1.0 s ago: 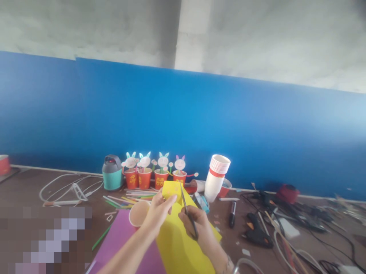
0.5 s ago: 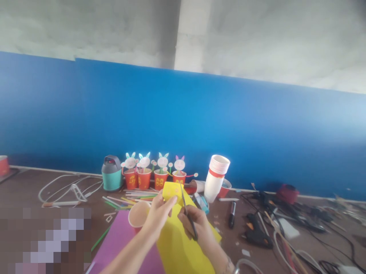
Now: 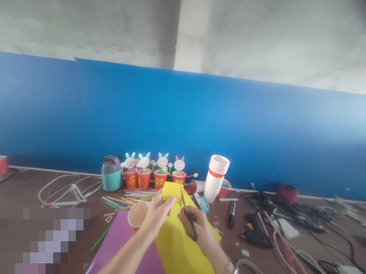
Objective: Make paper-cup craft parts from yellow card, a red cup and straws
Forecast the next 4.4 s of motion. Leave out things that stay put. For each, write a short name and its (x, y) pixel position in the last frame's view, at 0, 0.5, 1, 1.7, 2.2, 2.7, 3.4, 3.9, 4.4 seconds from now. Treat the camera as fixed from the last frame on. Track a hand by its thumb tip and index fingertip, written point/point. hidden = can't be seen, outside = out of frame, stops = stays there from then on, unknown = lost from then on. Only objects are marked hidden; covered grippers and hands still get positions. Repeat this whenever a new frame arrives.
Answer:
left hand: (177, 196)/(174, 198) (176, 196)/(171, 200) (177, 192)/(172, 202) (178, 195)/(175, 203) (179, 195)/(173, 206) (178, 195)/(171, 203) (176, 195)/(168, 202) (178, 194)/(172, 205) (180, 196)/(178, 201)

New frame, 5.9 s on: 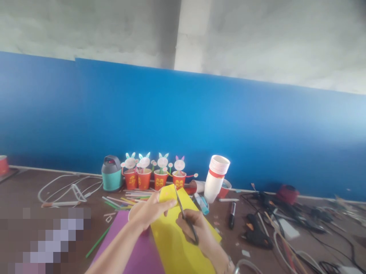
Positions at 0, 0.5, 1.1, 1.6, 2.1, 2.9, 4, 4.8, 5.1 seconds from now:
left hand: (175, 199)/(168, 204) (171, 202)/(167, 200) (177, 199)/(171, 196) (173, 199)/(167, 199) (168, 203)/(166, 192) (177, 197)/(174, 188) (176, 195)/(173, 187) stops

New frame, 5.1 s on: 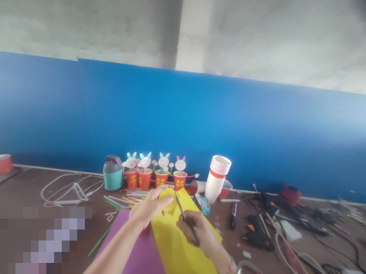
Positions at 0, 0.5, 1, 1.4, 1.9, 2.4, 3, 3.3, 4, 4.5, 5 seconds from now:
black-handled scissors: (184, 217) (184, 217) (184, 218) (184, 217) (184, 218) (183, 218) (182, 220) (182, 221) (183, 226) stops
yellow card circle: (168, 201) (167, 201) (167, 202) (167, 202) (166, 203) (166, 203) (165, 205) (164, 206) (162, 211) stops
left hand: (175, 197)/(173, 189) (173, 198)/(173, 189) (172, 199)/(172, 189) (173, 199)/(172, 190) (172, 200)/(173, 192) (172, 199)/(174, 192) (172, 202)/(175, 195) (173, 203)/(176, 197) (169, 210)/(172, 205) (169, 212)/(172, 209) (168, 216)/(173, 210)
right hand: (174, 221)/(182, 227) (174, 222)/(181, 227) (175, 222)/(182, 228) (176, 222)/(181, 227) (173, 224)/(182, 229) (173, 222)/(181, 228) (175, 225)/(180, 229) (175, 225)/(180, 229) (174, 231)/(181, 235) (174, 231)/(181, 237) (176, 232)/(181, 240)

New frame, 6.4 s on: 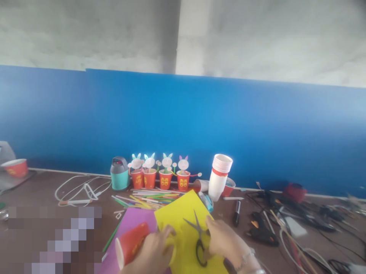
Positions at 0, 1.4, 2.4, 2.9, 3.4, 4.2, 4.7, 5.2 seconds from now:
red paper cup: (132, 244) (132, 244) (132, 244) (132, 244) (132, 244) (132, 244) (130, 241) (140, 232)
left hand: (166, 246)/(174, 240) (174, 179)/(175, 168) (183, 164)/(187, 157) (169, 171)/(169, 164) (180, 166)/(179, 163) (178, 164)/(176, 161) (136, 246)/(144, 210) (138, 248)/(148, 219)
right hand: (214, 255)/(205, 229) (194, 169)/(192, 169) (188, 167)/(187, 170) (190, 167)/(189, 170) (188, 167)/(188, 171) (193, 170)/(192, 165) (181, 209)/(177, 207) (167, 247)/(166, 231)

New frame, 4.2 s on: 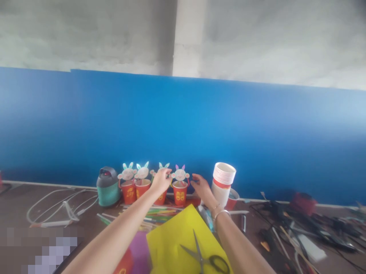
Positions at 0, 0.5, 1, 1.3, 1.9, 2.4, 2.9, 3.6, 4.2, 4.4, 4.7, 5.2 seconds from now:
yellow card sheet: (184, 242) (184, 242) (190, 265) (191, 271) outside stops
red paper cup: (124, 263) outside (121, 273) (129, 269) (138, 258) (135, 255) (151, 250) outside outside outside outside outside
thin wooden stick: hidden hidden hidden hidden hidden hidden hidden hidden (285, 249) (285, 249) (292, 243) (203, 234)
left hand: (174, 174)/(173, 170) outside/(134, 235) outside/(137, 249) (148, 269)/(149, 243) (156, 240)/(154, 233) outside/(144, 214) (153, 248)/(156, 212) outside/(173, 254) outside/(166, 252) outside/(165, 253) outside/(163, 247) outside/(162, 241)
right hand: (192, 180)/(190, 175) (178, 234)/(173, 230) outside/(160, 262) (180, 260)/(180, 249) outside (181, 262)/(179, 259) (157, 272)/(154, 249) (229, 254)/(219, 245) (214, 256)/(201, 244) (242, 243)/(232, 231) (308, 260)/(301, 260) (221, 238)/(213, 239)

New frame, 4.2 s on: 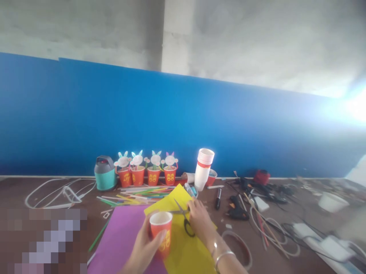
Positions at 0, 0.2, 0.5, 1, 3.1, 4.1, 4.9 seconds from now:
black-handled scissors: (185, 214) (185, 214) (185, 214) (185, 214) (188, 240) (188, 233) (208, 229)
red paper cup: (161, 233) (160, 233) (160, 231) (160, 228) (159, 210) (158, 208) (170, 216)
thin wooden stick: (242, 202) (242, 202) (249, 200) (189, 198) (213, 214) stops
left hand: (163, 227)/(161, 213) (164, 227)/(161, 214) (163, 225)/(159, 210) (162, 223)/(158, 206) (152, 204)/(164, 205) (154, 202)/(159, 197) (176, 215)/(172, 203)
right hand: (196, 215)/(187, 209) (216, 204)/(210, 198) (257, 209)/(254, 211) (202, 202)/(196, 204) (173, 226)/(172, 230) (178, 224)/(178, 228) (188, 214)/(183, 216)

